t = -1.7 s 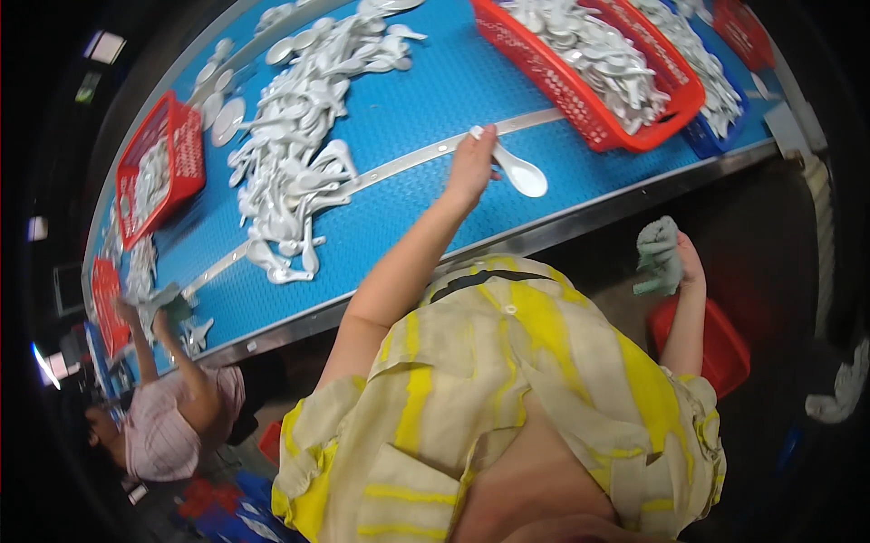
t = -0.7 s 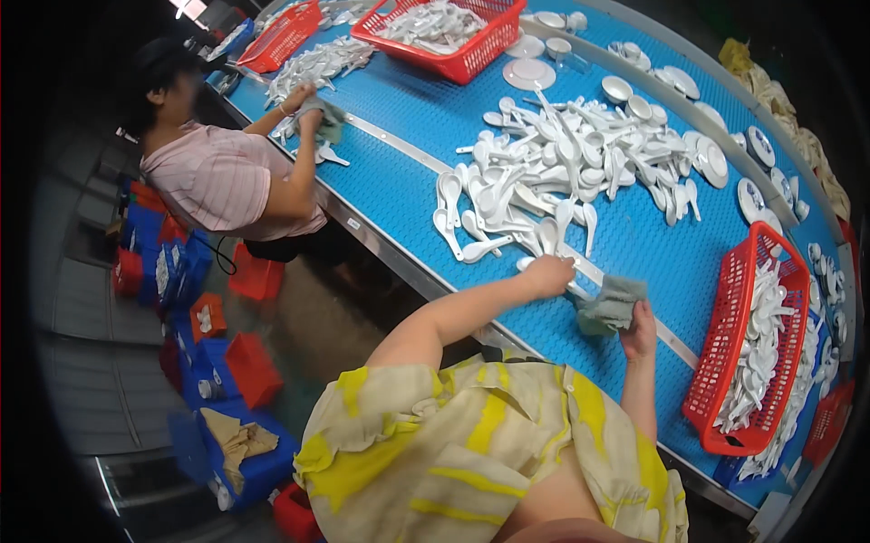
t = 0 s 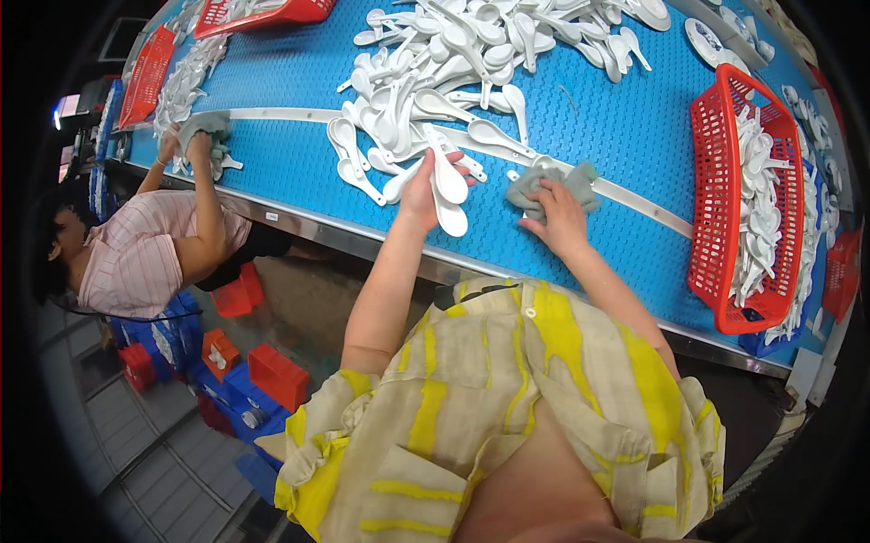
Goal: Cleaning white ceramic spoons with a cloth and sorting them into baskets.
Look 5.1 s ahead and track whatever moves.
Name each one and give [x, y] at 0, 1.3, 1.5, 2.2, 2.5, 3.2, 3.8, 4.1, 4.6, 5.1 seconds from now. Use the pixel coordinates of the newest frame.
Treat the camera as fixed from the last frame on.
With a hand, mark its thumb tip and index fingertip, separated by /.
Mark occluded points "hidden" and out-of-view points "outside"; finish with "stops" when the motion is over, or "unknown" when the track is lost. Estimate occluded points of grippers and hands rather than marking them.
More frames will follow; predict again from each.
grey-green cloth: [551, 187] [449, 122] [483, 158] [567, 184] [523, 105] [655, 189] [663, 225] stops
bunch of white ceramic spoons: [447, 190] [410, 198] [401, 214] [427, 182] [440, 192] [445, 197] [453, 191] [444, 194] [433, 225] [455, 219]
small bunch of white ceramic spoons: hidden hidden hidden hidden hidden hidden [561, 213] [625, 217] [592, 195] [609, 230]
left hand: [428, 147]/[462, 156] [385, 168]/[400, 165] [393, 178]/[398, 173] [424, 194]/[429, 186] [435, 203]/[436, 199] [462, 195]/[457, 193] [449, 204]/[446, 187] [467, 202]/[453, 198] [421, 191]/[430, 189] [436, 188]/[453, 185]
right hand: [528, 220]/[535, 198] [442, 151]/[430, 121] [474, 182]/[465, 164] [541, 187]/[561, 159] [496, 119]/[505, 89] [642, 200]/[664, 180] [571, 217]/[570, 204] [617, 216]/[620, 207] [583, 208]/[600, 193] [622, 227]/[628, 229]

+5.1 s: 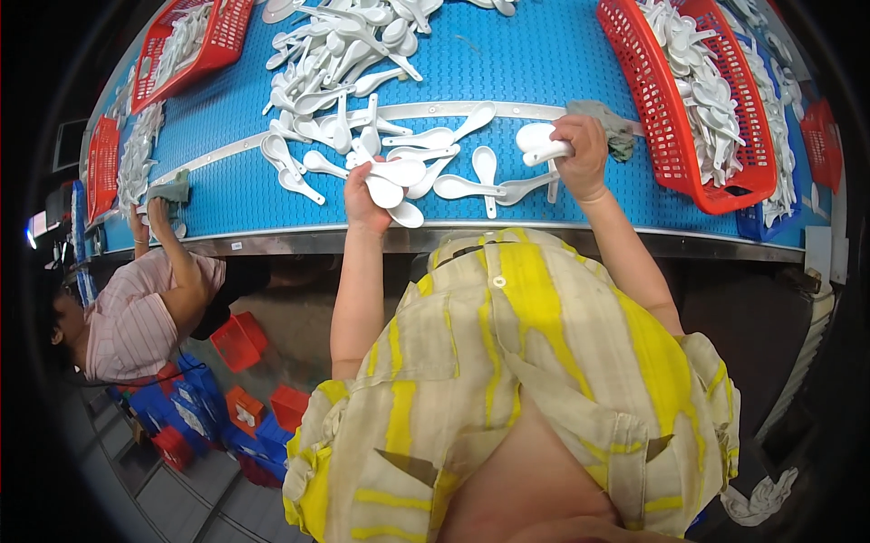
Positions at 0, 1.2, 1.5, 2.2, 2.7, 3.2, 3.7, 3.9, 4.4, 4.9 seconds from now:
bunch of white ceramic spoons: [391, 187] [376, 329] [407, 295] [467, 184] [387, 177] [388, 190] [436, 147] [429, 158] [391, 165] [467, 147]
small bunch of white ceramic spoons: [541, 143] [533, 115] hidden hidden hidden hidden hidden hidden hidden hidden
small bunch of white ceramic spoons: [487, 186] [487, 186] [487, 186] [507, 198] [489, 183] [629, 112] hidden hidden hidden hidden
pair of white ceramic spoons: hidden hidden hidden hidden hidden hidden hidden [468, 134] [448, 167] [467, 147]
left hand: [364, 163]/[380, 157] [380, 312]/[376, 313] [418, 280]/[411, 279] [466, 187]/[466, 184] [387, 147]/[392, 151] [408, 175]/[399, 163] [422, 157]/[421, 144] [420, 167]/[417, 151] [401, 159]/[395, 155] [425, 101]/[466, 108]
right hand: [556, 137]/[558, 134] [528, 107]/[519, 105] [568, 141]/[580, 133] [532, 188]/[520, 182] [508, 178]/[492, 167] [634, 129]/[636, 104] [511, 104]/[506, 85] [483, 137]/[472, 121] [439, 157]/[457, 137] [456, 139]/[453, 131]

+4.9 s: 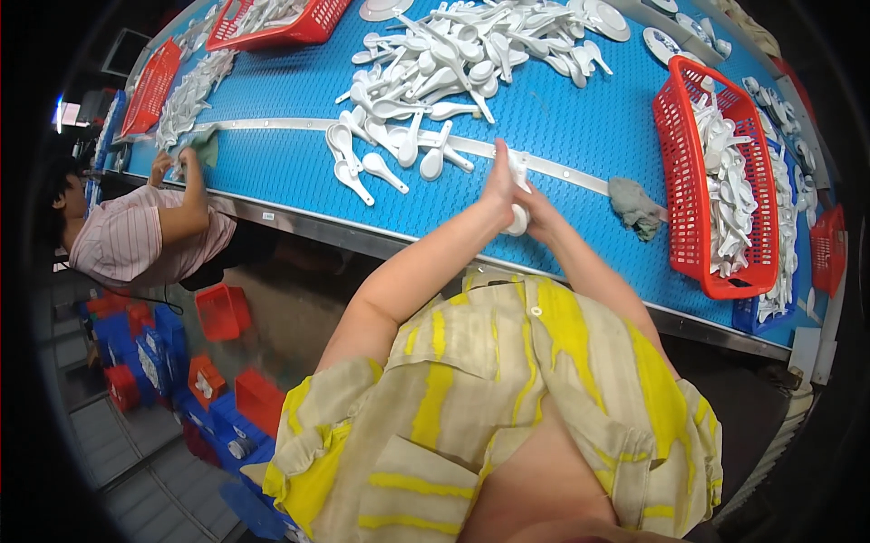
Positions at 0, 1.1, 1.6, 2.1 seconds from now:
few white ceramic spoons: [440, 152] [459, 179] [473, 190] [440, 189]
white ceramic spoon: hidden [619, 151] [605, 156] [496, 189]
left hand: [494, 142]/[524, 159] [458, 195]/[454, 176] [472, 186]/[475, 180] [424, 167]/[442, 176]
right hand: [509, 184]/[505, 176] [660, 148]/[668, 134] [608, 160]/[611, 155] [498, 201]/[509, 185]

